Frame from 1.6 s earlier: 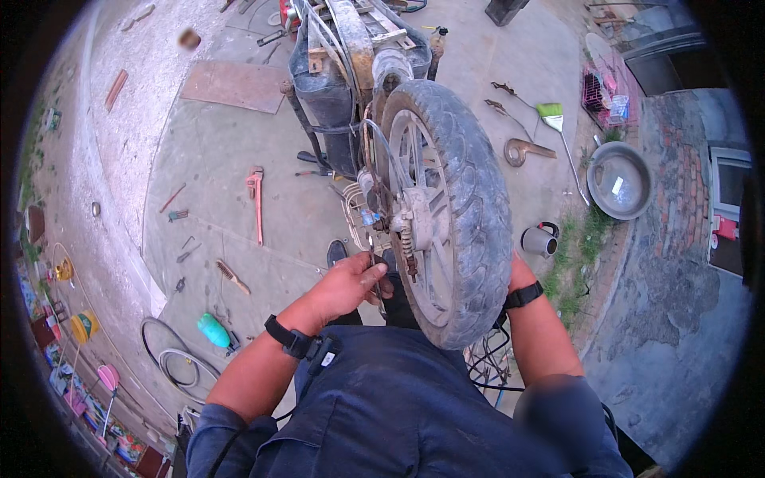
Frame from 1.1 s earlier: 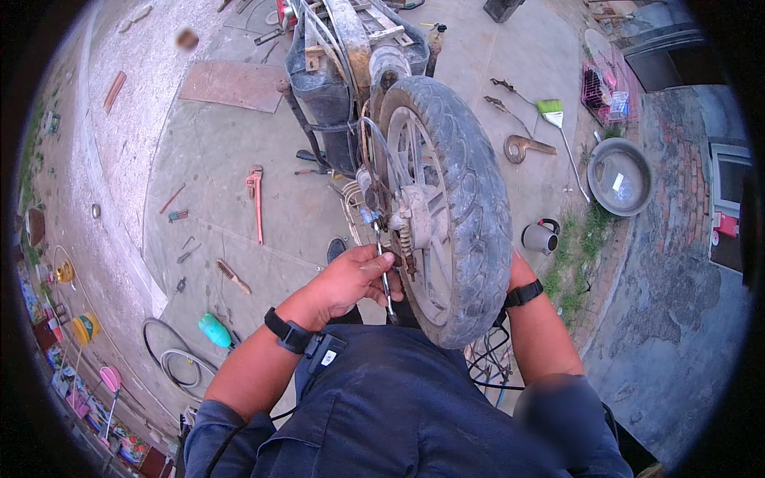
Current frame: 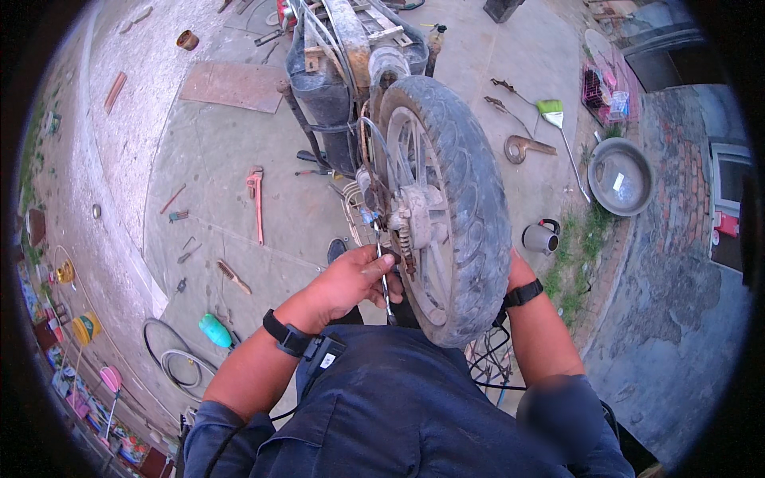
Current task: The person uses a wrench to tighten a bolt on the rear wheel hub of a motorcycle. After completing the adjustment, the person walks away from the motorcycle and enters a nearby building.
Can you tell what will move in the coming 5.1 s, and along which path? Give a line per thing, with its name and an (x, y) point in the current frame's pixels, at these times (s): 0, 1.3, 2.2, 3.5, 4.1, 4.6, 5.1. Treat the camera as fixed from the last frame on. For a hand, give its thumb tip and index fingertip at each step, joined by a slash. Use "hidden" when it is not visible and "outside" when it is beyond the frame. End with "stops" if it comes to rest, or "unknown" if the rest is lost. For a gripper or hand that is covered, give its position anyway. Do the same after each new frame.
silver combination wrench: (384, 277) (388, 275) (354, 228) (366, 281) hidden hidden (354, 244)
left hand: (391, 256)/(400, 268) (396, 260)/(403, 269) (350, 238)/(347, 233) (374, 245)/(388, 267) (354, 235)/(372, 238) (339, 233)/(359, 238) (367, 269)/(371, 264)
right hand: (468, 205)/(451, 204) (473, 208)/(457, 202) (470, 208)/(454, 199) (460, 210)/(451, 210) (449, 216)/(441, 206) (450, 217)/(442, 211) (460, 212)/(453, 210)

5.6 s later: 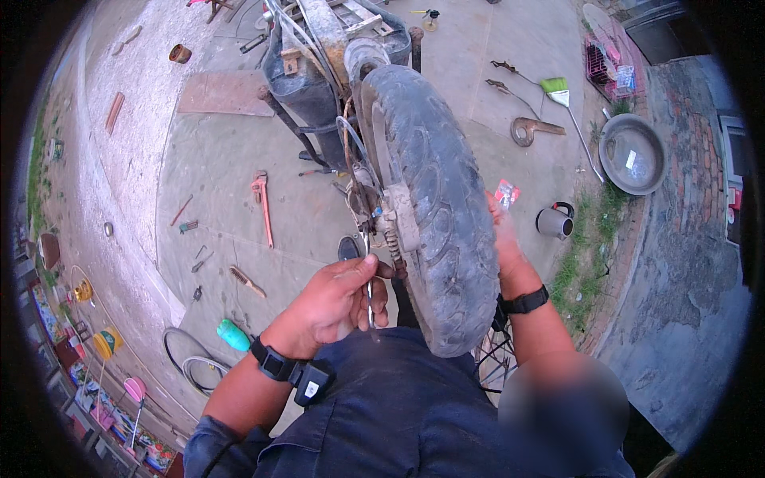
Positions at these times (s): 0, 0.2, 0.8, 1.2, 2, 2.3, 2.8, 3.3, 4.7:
silver combination wrench: (369, 284) (371, 286) (357, 220) (373, 287) (362, 236) (345, 225) (378, 283) (366, 229) (375, 268)
left hand: (368, 255)/(387, 280) (370, 254)/(390, 278) (351, 222)/(346, 216) (379, 268)/(390, 282) (368, 245)/(361, 243) (342, 228)/(337, 225) (383, 261)/(393, 277) (366, 239)/(360, 233) (385, 261)/(383, 266)

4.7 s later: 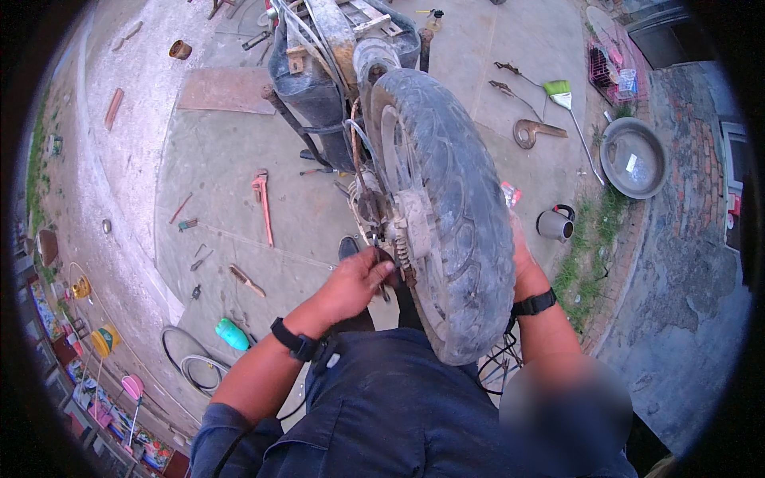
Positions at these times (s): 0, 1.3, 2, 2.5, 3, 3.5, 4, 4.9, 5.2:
silver combination wrench: (380, 272) (384, 293) (376, 252) (364, 264) (371, 260) (369, 258) (374, 258) (373, 247) (379, 241)
left hand: (391, 265)/(388, 270) (387, 265)/(402, 285) (386, 262)/(373, 257) (372, 282)/(364, 283) (382, 274)/(379, 287) (383, 273)/(377, 284) (388, 270)/(382, 279) (386, 258)/(376, 254) (388, 242)/(378, 238)

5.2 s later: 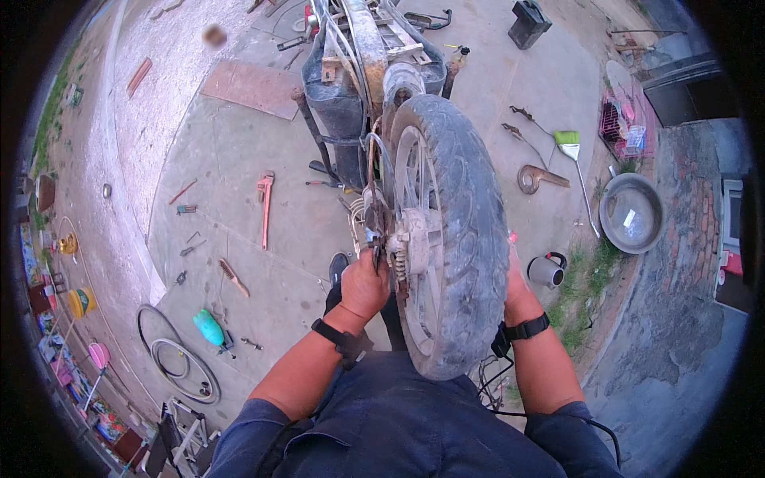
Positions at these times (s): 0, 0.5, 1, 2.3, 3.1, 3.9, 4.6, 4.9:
silver combination wrench: (377, 257) (370, 279) (370, 269) (373, 265) (366, 272) (370, 262) (372, 269) (358, 266)
left hand: (385, 259)/(375, 254) (376, 293)/(386, 303) (370, 273)/(386, 288) (383, 265)/(375, 260) (381, 280)/(384, 291) (384, 275)/(373, 276) (383, 269)/(376, 263) (367, 280)/(360, 276)

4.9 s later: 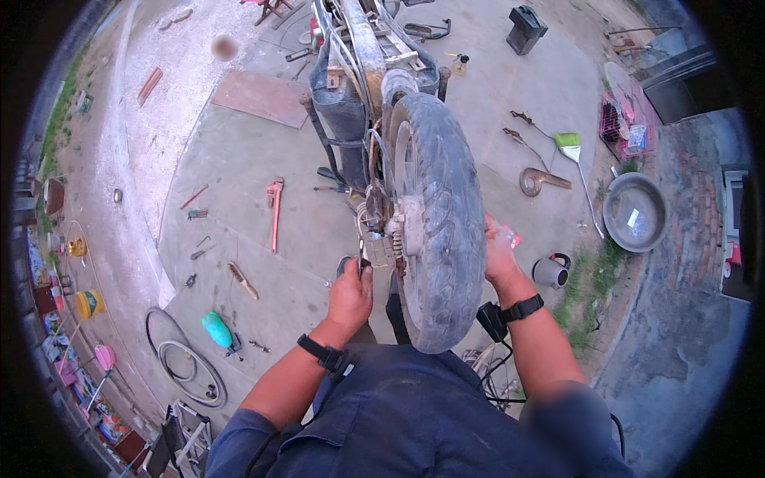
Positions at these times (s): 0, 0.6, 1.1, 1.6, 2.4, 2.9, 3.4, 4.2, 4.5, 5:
silver combination wrench: (361, 257) (369, 253) (368, 243) (366, 253) (365, 262) (372, 252) (324, 260) (249, 315) (244, 316) (240, 320)
left hand: (369, 270)/(363, 266) (381, 265)/(377, 273) (384, 260)/(371, 263) (379, 266)/(372, 266) (378, 268)/(372, 262) (382, 259)/(374, 261) (328, 274)/(323, 274) (255, 321)/(256, 328) (250, 323)/(251, 328) (247, 326)/(249, 331)
right hand: (462, 222)/(458, 222) (458, 222)/(454, 220) (454, 223)/(451, 223) (451, 228)/(449, 228) (452, 231)/(449, 230) (485, 234)/(484, 218) (448, 275)/(498, 223) (459, 341)/(465, 335) (445, 350)/(450, 345) (437, 348)/(443, 344)

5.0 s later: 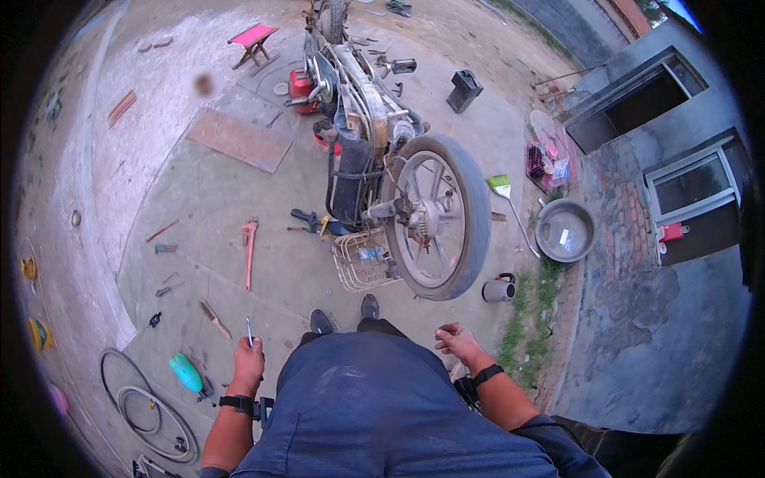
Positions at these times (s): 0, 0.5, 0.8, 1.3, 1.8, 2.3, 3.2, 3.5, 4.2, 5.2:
silver combination wrench: (249, 333) (249, 337) (250, 338) (255, 329) (253, 325) (252, 327) (288, 335) (299, 351) (274, 387) (276, 394)
left hand: (257, 338)/(257, 345) (258, 342)/(259, 349) (258, 343)/(259, 350) (261, 336)/(261, 341) (260, 333)/(260, 338) (258, 336)/(258, 340) (298, 342)/(296, 346) (308, 360)/(295, 358) (283, 394)/(283, 392) (287, 400)/(287, 402)
right hand: (437, 332)/(439, 332) (437, 327)/(439, 325) (438, 322)/(440, 321) (440, 322)/(441, 321) (435, 319)/(437, 319) (428, 316)/(430, 317) (450, 317)/(448, 318) (457, 317)/(455, 319) (438, 323)/(437, 323) (440, 325)/(439, 323)

